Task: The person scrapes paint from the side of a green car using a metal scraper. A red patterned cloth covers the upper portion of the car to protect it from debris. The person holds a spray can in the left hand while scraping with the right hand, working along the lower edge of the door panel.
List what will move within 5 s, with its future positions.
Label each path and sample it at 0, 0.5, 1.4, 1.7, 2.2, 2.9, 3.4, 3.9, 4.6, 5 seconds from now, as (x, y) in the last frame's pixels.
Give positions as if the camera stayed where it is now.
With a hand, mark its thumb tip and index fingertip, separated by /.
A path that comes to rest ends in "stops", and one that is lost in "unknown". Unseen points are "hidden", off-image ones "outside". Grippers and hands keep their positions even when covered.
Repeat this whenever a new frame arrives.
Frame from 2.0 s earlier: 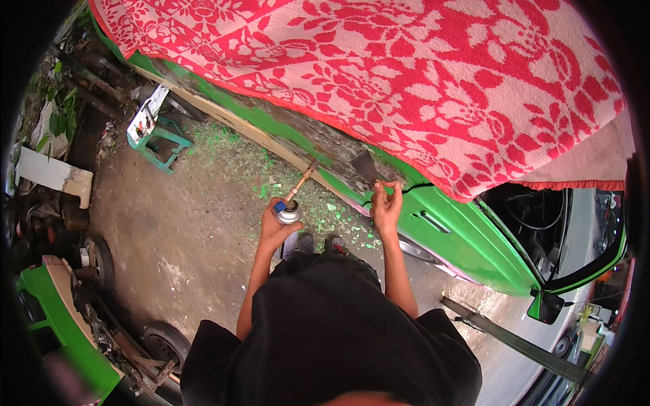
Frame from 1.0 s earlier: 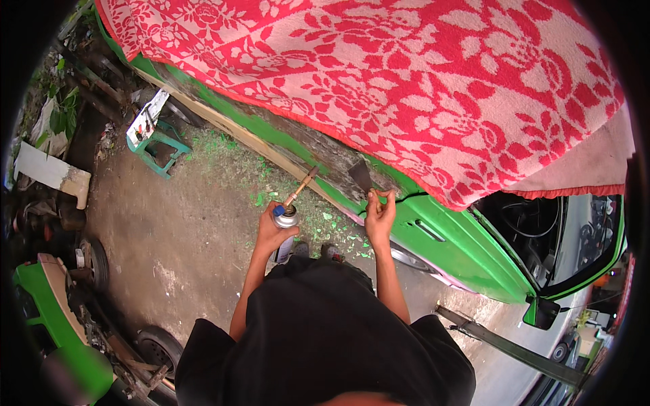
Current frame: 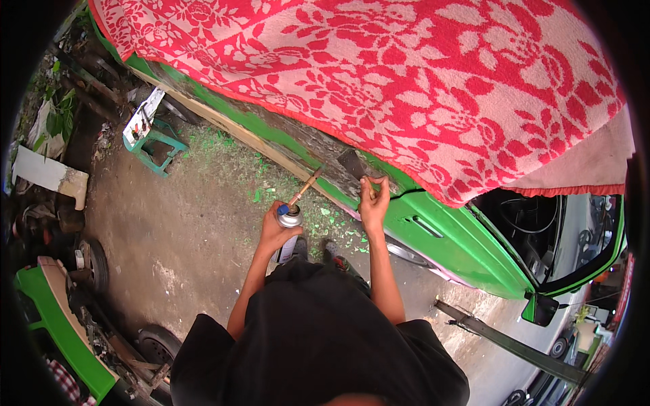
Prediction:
gas can with torch nozzle: (289, 216) (284, 224) (305, 220) (315, 217) (319, 215) (318, 211) stops
metal scraper with wooden handle: (359, 174) (369, 187) (390, 196) (393, 159) (342, 144) (344, 146) (348, 144) (351, 143) (354, 144) (356, 144)
left hand: (301, 229)/(288, 213) (296, 236)/(284, 220) (314, 234)/(304, 215) (322, 232)/(314, 212) (327, 231)/(320, 211) (328, 226)/(320, 205) stops
right hand: (364, 184)/(370, 187) (371, 191)/(377, 196) (392, 205)/(401, 204) (384, 170)/(392, 161) (346, 154)/(347, 142) (350, 158)/(350, 146) (352, 155)/(352, 144) (354, 155)/(355, 145) unknown

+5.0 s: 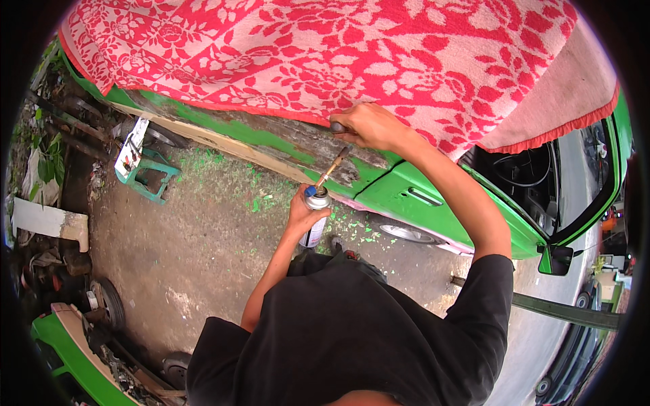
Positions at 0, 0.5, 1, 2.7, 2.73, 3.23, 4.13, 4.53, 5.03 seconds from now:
gas can with torch nozzle: (317, 199) (310, 206) (260, 237) (265, 201) (264, 200) (266, 191) (263, 198) (259, 189) (270, 192)
metal scraper with wooden handle: (338, 127) (345, 126) (369, 160) (357, 156) stops
left hand: (330, 211)/(318, 194) (321, 217)/(308, 201) (273, 242)/(259, 234) (272, 214)/(266, 193) (272, 214)/(266, 193) (273, 202)/(268, 183) (271, 213)/(266, 192) (268, 203)/(264, 184) (278, 205)/(273, 186)
right hand: (344, 136)/(342, 128) (347, 133)/(346, 122) (373, 175)/(376, 168) (350, 168)/(352, 159) (349, 169)/(352, 159) (345, 168)/(346, 157) (346, 174)/(348, 166) (344, 171)/(347, 163) (348, 167)/(352, 160)

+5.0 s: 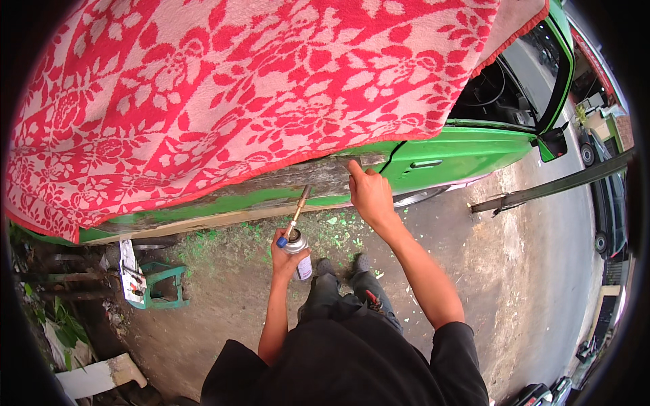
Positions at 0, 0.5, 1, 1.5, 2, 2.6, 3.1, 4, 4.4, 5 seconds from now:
gas can with torch nozzle: (295, 242) (297, 256) (289, 247) (297, 253) (294, 259) (297, 243) (303, 252) (348, 257) (352, 254) (356, 251)
metal scraper with wooden handle: (355, 166) (364, 171) (360, 167) (366, 174) (361, 164) (354, 164) (372, 175) (345, 170) (367, 167) (368, 166)
left hand: (309, 249)/(293, 235) (312, 263)/(295, 249) (305, 254)/(288, 241) (313, 262)/(296, 247) (311, 267)/(294, 251) (312, 251)/(295, 235) (321, 258)/(303, 245) (365, 254)/(342, 253) (369, 250)/(346, 249) (372, 248)/(351, 247)
right hand: (354, 180)/(354, 172) (363, 185)/(363, 176) (362, 186)/(358, 173) (367, 190)/(365, 178) (361, 178)/(360, 167) (355, 180)/(355, 169) (379, 180)/(384, 178) (352, 171)/(358, 169) (374, 168)/(379, 169) (372, 167)/(378, 168)

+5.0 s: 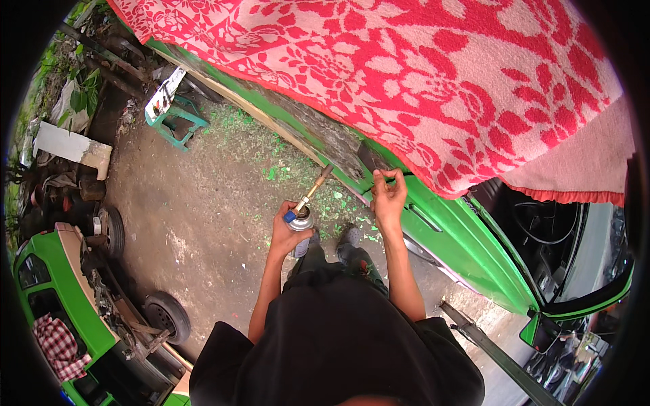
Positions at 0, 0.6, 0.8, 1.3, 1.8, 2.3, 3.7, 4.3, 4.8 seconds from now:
gas can with torch nozzle: (300, 218) (298, 219) (299, 217) (293, 216) (287, 216) (288, 215) (285, 214) (281, 221) (278, 213)
metal scraper with wooden handle: (374, 167) (367, 164) (360, 158) (358, 156) (366, 164) (353, 153) (359, 160) (351, 153) (354, 155)
left hand: (313, 230)/(300, 212) (311, 230)/(298, 211) (312, 230)/(298, 212) (307, 228)/(293, 209) (301, 227)/(287, 208) (300, 228)/(287, 207) (297, 227)/(286, 209) (292, 232)/(281, 214) (292, 225)/(279, 207)
right hand: (376, 172)/(381, 178) (369, 171)/(375, 176) (364, 161)/(370, 167) (361, 157)/(367, 164) (373, 164)/(378, 174) (358, 157)/(364, 165) (363, 168)/(370, 175) (358, 158)/(365, 164) (362, 159)/(367, 166)

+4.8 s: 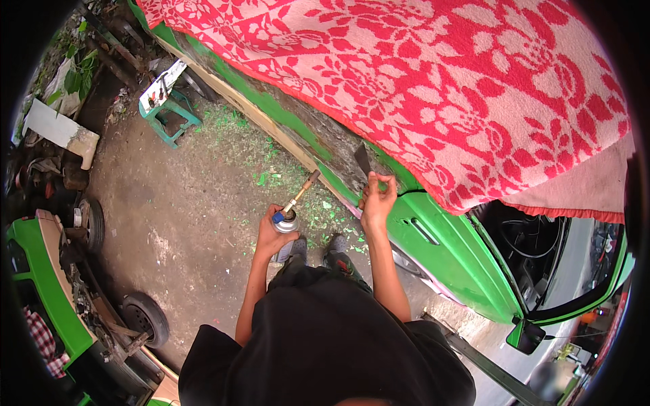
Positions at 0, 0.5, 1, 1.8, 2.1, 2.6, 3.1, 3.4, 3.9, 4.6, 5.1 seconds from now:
gas can with torch nozzle: (284, 220) (294, 221) (309, 213) (324, 219) (337, 217) (340, 220) (345, 217) (345, 220) (347, 212) stops
metal scraper with wooden handle: (367, 168) (381, 191) (408, 181) (443, 211) (430, 207) (421, 184) (418, 178) (420, 184) (418, 181) (416, 193) (416, 206)
left hand: (298, 233)/(286, 215) (305, 235)/(294, 214) (317, 229)/(311, 207) (328, 237)/(326, 213) (341, 234)/(339, 209) (346, 238)/(342, 213) (352, 234)/(346, 210) (352, 234)/(345, 213) (352, 229)/(347, 207) stops
right hand: (374, 173)/(377, 180) (388, 197)/(390, 201) (397, 178)/(402, 172) (429, 200)/(434, 190) (420, 202)/(424, 190) (412, 185)/(414, 174) (414, 182)/(413, 170) (416, 190)/(417, 178) (417, 186)/(416, 176) (413, 193)/(416, 183) (412, 206)/(417, 190)

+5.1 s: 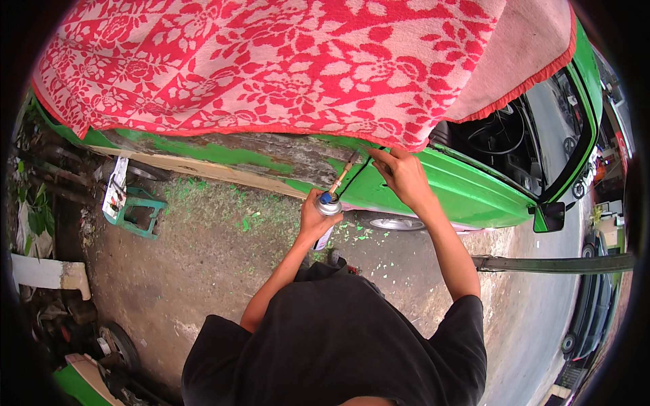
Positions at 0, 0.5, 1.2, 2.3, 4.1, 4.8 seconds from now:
gas can with torch nozzle: (328, 204) (328, 203) (327, 202) (288, 228) (288, 231) (272, 226)
metal scraper with wooden handle: (382, 164) (389, 176) (377, 175) (371, 155) (365, 182) (355, 173)
left hand: (341, 214)/(326, 197) (340, 212)/(326, 197) (339, 212)/(325, 196) (298, 237)/(287, 221) (302, 242)/(289, 224) (286, 238)/(273, 219)
right hand: (378, 166)/(375, 151) (389, 183)/(391, 172) (375, 189)/(386, 176) (366, 163)/(371, 158) (362, 194)/(373, 188) (349, 183)/(344, 187)

